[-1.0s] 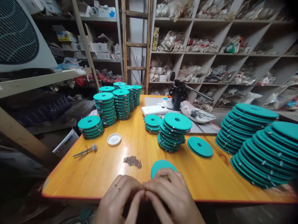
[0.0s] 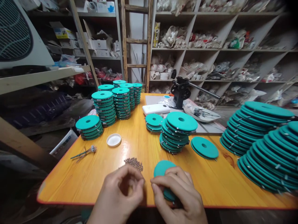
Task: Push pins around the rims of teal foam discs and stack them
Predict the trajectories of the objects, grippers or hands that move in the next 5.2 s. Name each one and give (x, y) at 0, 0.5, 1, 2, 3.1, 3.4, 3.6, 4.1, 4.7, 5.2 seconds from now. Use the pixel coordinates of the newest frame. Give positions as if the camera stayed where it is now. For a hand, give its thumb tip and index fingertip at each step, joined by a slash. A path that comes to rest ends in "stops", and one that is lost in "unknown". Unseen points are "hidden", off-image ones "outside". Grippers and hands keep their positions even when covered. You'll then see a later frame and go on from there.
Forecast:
left hand: (143, 178)/(141, 184) (152, 180)/(145, 184) (153, 182)/(145, 185) (153, 183)/(145, 185) (151, 182)/(136, 188) (150, 184)/(135, 187) (156, 196)/(158, 179) (158, 188)/(164, 195) stops
right hand: (157, 184)/(154, 187) (160, 185)/(158, 189) (161, 181)/(158, 189) (161, 185)/(158, 190) (160, 187)/(155, 192) (157, 189)/(153, 191) (164, 185)/(160, 188) (168, 184)/(167, 192) (172, 188)/(172, 195) (171, 189)/(171, 195)

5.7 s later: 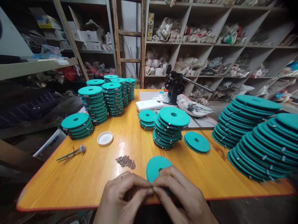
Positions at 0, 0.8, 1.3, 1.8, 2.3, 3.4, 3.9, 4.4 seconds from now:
teal foam disc: (161, 173) (162, 176) (163, 174) (165, 198) (159, 193) (164, 195) (166, 168) (164, 182)
left hand: (147, 185)/(151, 193) (142, 196)/(150, 202) (157, 188)/(171, 192) (158, 178)/(170, 185) (149, 175)/(155, 176) (146, 169)/(161, 170) (152, 156)/(162, 157) (155, 165)/(158, 175)
right hand: (162, 186)/(155, 193) (173, 192)/(177, 166) (175, 185)/(169, 169) (173, 182)/(162, 178) (170, 179)/(161, 174) (180, 168)/(171, 169) (178, 192)/(163, 189) (186, 196)/(175, 197)

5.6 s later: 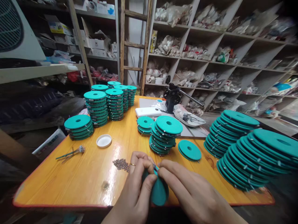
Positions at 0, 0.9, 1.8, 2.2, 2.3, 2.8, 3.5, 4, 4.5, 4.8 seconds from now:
teal foam disc: (157, 187) (160, 188) (153, 197) (182, 188) (194, 174) (188, 146) stops
teal foam disc: (169, 125) (169, 125) (169, 125) (169, 125) (169, 125) (169, 125) (166, 159) (165, 183) (155, 186) (156, 186)
left hand: (150, 170)/(154, 179) (153, 175)/(159, 183) (150, 167)/(148, 171) (149, 169)/(148, 171) (140, 165)/(137, 162) (128, 161)/(121, 159) (128, 161)/(139, 164) unknown
right hand: (179, 187)/(157, 174) (165, 200)/(161, 177) unknown

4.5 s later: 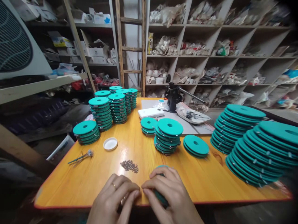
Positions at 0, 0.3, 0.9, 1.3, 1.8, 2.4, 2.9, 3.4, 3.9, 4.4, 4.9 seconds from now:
left hand: (132, 190)/(136, 197) (123, 170)/(121, 174) (142, 177)/(139, 184) (147, 179)/(141, 183) (148, 180)/(142, 184) (148, 181)/(141, 186) (147, 179)/(142, 185) (147, 180)/(137, 185) (148, 185)/(147, 177) (150, 182)/(156, 185) (153, 181)/(162, 185)
right hand: (149, 187)/(145, 193) (151, 186)/(148, 193) (153, 179)/(151, 184) (155, 179)/(152, 183) (154, 180)/(151, 184) (153, 179)/(151, 184) (154, 180)/(152, 183) (147, 188)/(143, 182) (155, 183)/(151, 186) (163, 183)/(161, 188) (162, 181)/(159, 185)

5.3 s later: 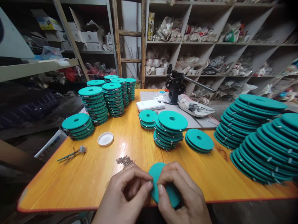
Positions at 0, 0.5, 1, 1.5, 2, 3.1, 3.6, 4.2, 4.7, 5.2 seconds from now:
teal foam disc: (164, 183) (164, 183) (164, 183) (163, 184) (162, 188) (164, 187) (174, 191) (176, 188) (174, 188) (173, 185)
left hand: (152, 181)/(153, 187) (151, 181)/(152, 187) (151, 182)/(151, 188) (148, 182)/(150, 186) (145, 180)/(147, 189) (138, 193)/(146, 194) (155, 203)/(161, 211) (163, 181)/(173, 185) (163, 177)/(172, 179) (163, 176)/(171, 179)
right hand: (162, 183)/(162, 192) (162, 187)/(163, 194) (162, 189)/(163, 194) (160, 186)/(156, 194) (158, 186)/(151, 189) (169, 209)/(174, 174) (175, 201)/(176, 167) (186, 188)/(170, 179) (193, 189)/(174, 177) (201, 195)/(175, 184)

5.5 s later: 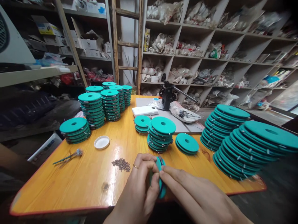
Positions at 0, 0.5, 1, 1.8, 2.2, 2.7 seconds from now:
teal foam disc: (159, 177) (158, 179) (161, 178) (190, 137) stops
teal foam disc: (163, 125) (163, 125) (163, 125) (163, 125) (162, 127) (162, 176)
left hand: (155, 175)/(161, 177) (157, 184)/(163, 187) (160, 178)/(153, 175) (135, 158)/(128, 154) (140, 160)/(140, 157) (141, 184)/(141, 190)
right hand: (188, 196)/(161, 179) (179, 203)/(159, 189) (165, 198)/(173, 167) (192, 144)/(188, 140) (163, 139)/(158, 130) (170, 191)/(159, 177)

